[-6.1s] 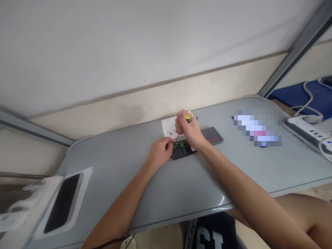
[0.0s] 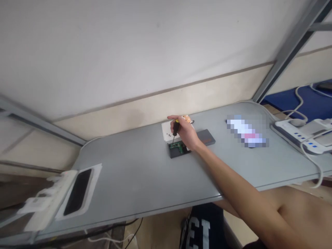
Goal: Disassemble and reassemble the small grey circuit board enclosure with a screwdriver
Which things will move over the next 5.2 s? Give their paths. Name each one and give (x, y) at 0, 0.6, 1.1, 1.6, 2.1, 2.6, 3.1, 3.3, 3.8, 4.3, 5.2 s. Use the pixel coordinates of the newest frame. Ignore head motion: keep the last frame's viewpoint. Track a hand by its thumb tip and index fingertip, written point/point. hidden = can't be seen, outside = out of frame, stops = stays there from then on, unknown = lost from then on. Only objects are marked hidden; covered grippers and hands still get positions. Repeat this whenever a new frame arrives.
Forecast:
black and yellow screwdriver: (175, 131) (175, 132) (181, 126) (207, 139) (195, 145) (185, 136) (185, 127) (185, 127) (184, 128) (188, 124) (186, 130)
grey vented enclosure cover: (205, 138) (205, 138) (205, 138) (200, 140) (187, 148) (180, 149) (179, 146) (179, 145) (178, 139) stops
right hand: (180, 116)/(170, 121) (170, 124)/(177, 126) (182, 115)/(180, 121) (206, 147)/(195, 135) (193, 154)/(183, 144) (179, 141)/(176, 137) (194, 115)/(189, 123) (192, 117)/(188, 124) (191, 117)/(188, 125) (200, 111)/(193, 120) (193, 114)/(189, 124)

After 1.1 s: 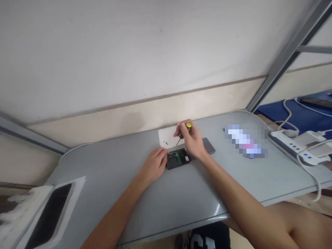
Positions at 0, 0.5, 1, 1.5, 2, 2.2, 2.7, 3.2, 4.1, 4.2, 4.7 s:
black and yellow screwdriver: (182, 136) (207, 148) (195, 156) (185, 146) (185, 136) (184, 135) (183, 137) (188, 132) (185, 139) (185, 136) (181, 137)
grey vented enclosure cover: (206, 147) (199, 149) (186, 158) (179, 160) (178, 157) (178, 155) (176, 149) stops
left hand: (166, 155)/(171, 156) (173, 170)/(175, 151) (175, 171)/(172, 148) (175, 172)/(173, 153) (169, 159)/(172, 157) (169, 157)/(171, 157) (171, 157)/(168, 148) (170, 158)/(169, 150) (167, 157)/(169, 157) stops
right hand: (183, 123)/(180, 129) (206, 157)/(194, 144) (192, 165)/(181, 154) (179, 151)/(175, 147) (194, 123)/(188, 132) (192, 125)/(187, 132) (190, 126)/(187, 133) (201, 119)/(193, 129) (193, 123)/(188, 132) (195, 122)/(189, 131) (188, 127)/(185, 134)

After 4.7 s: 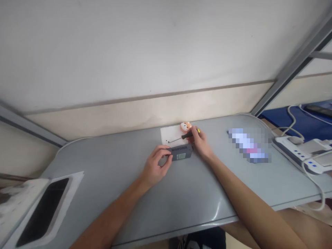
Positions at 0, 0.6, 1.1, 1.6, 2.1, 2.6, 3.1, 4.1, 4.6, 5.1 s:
black and yellow screwdriver: (185, 136) (188, 134) (192, 132) (205, 132) (204, 134) (205, 135) (205, 133) (206, 133) (207, 132) (209, 132)
left hand: (170, 156)/(171, 156) (170, 156)/(171, 157) (170, 156)/(172, 154) (178, 152)/(178, 152) (182, 152)/(187, 147) (182, 152)/(192, 148) stops
right hand: (193, 126)/(189, 134) (198, 123)/(192, 132) (204, 121)/(196, 130) (219, 117)/(211, 127) (214, 119)/(209, 128) (214, 119)/(210, 128) (216, 118)/(211, 127) (218, 116)/(211, 127) (219, 115)/(211, 126) (221, 115)/(213, 126)

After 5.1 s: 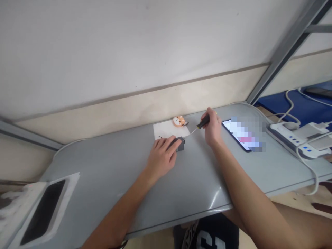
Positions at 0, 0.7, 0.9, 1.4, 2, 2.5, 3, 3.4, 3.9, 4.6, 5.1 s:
black and yellow screwdriver: (199, 126) (201, 125) (202, 123) (202, 124) (201, 124) (176, 130) (183, 127) (187, 125) (190, 124) stops
grey enclosure base with circuit board: (176, 146) (176, 146) (175, 147) (173, 148) (172, 148) (172, 148) (172, 148) (173, 148) (175, 148) (180, 150) (181, 152)
grey vented enclosure cover: (176, 142) (176, 142) (175, 142) (173, 143) (171, 143) (171, 143) (171, 143) (172, 143) (174, 143) (180, 152) (181, 154)
left hand: (172, 149)/(181, 143) (171, 150)/(182, 144) (171, 150)/(182, 145) (162, 146)/(171, 140) (147, 140)/(154, 141) (149, 139)/(155, 141) (162, 150)/(164, 147) (164, 151)/(166, 151) (165, 151)/(166, 153) (170, 145)/(169, 147) (178, 162)/(177, 145)
right hand: (209, 107)/(203, 120) (213, 109)/(208, 118) (214, 107)/(209, 118) (214, 108)/(208, 118) (214, 107)/(207, 118) (182, 120)/(178, 128) (192, 116)/(187, 124) (199, 113)/(193, 121) (203, 111)/(196, 119) stops

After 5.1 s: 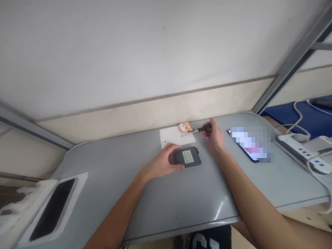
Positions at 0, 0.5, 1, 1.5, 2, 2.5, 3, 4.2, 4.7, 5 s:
black and yellow screwdriver: (199, 129) (201, 131) (191, 137) (190, 137) (192, 135) (181, 138) (195, 132) (206, 133) (204, 133) (207, 132)
grey enclosure base with circuit board: (187, 157) (185, 153) stops
grey vented enclosure cover: (187, 159) (185, 154) stops
left hand: (184, 167)/(183, 150) (179, 155)/(179, 155) (168, 148)/(174, 147) (170, 153)/(175, 151) (167, 153)/(173, 150) (160, 144)/(166, 143) (165, 146)/(168, 143) (184, 153)/(188, 144) (186, 154)/(190, 146) (186, 154)/(190, 147)
right hand: (212, 117)/(205, 126) (211, 117)/(205, 126) (198, 122)/(193, 133) (198, 122)/(192, 132) (202, 121)/(195, 132) (188, 129)/(185, 135) (207, 120)/(199, 128) (214, 119)/(209, 129) (212, 120)/(208, 129) (219, 117)/(212, 127)

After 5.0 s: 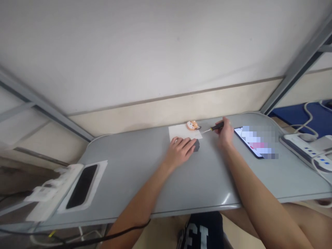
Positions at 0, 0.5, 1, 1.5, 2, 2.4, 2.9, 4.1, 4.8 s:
black and yellow screwdriver: (213, 129) (153, 178) (128, 216) (127, 224) (192, 157) (210, 129) (203, 132) (202, 127) (201, 126)
right hand: (225, 115)/(218, 124) (138, 197)/(141, 192) outside outside (182, 159)/(173, 154) (227, 118)/(215, 126) (218, 121)/(209, 128) (212, 123)/(205, 126) (200, 136)/(203, 128)

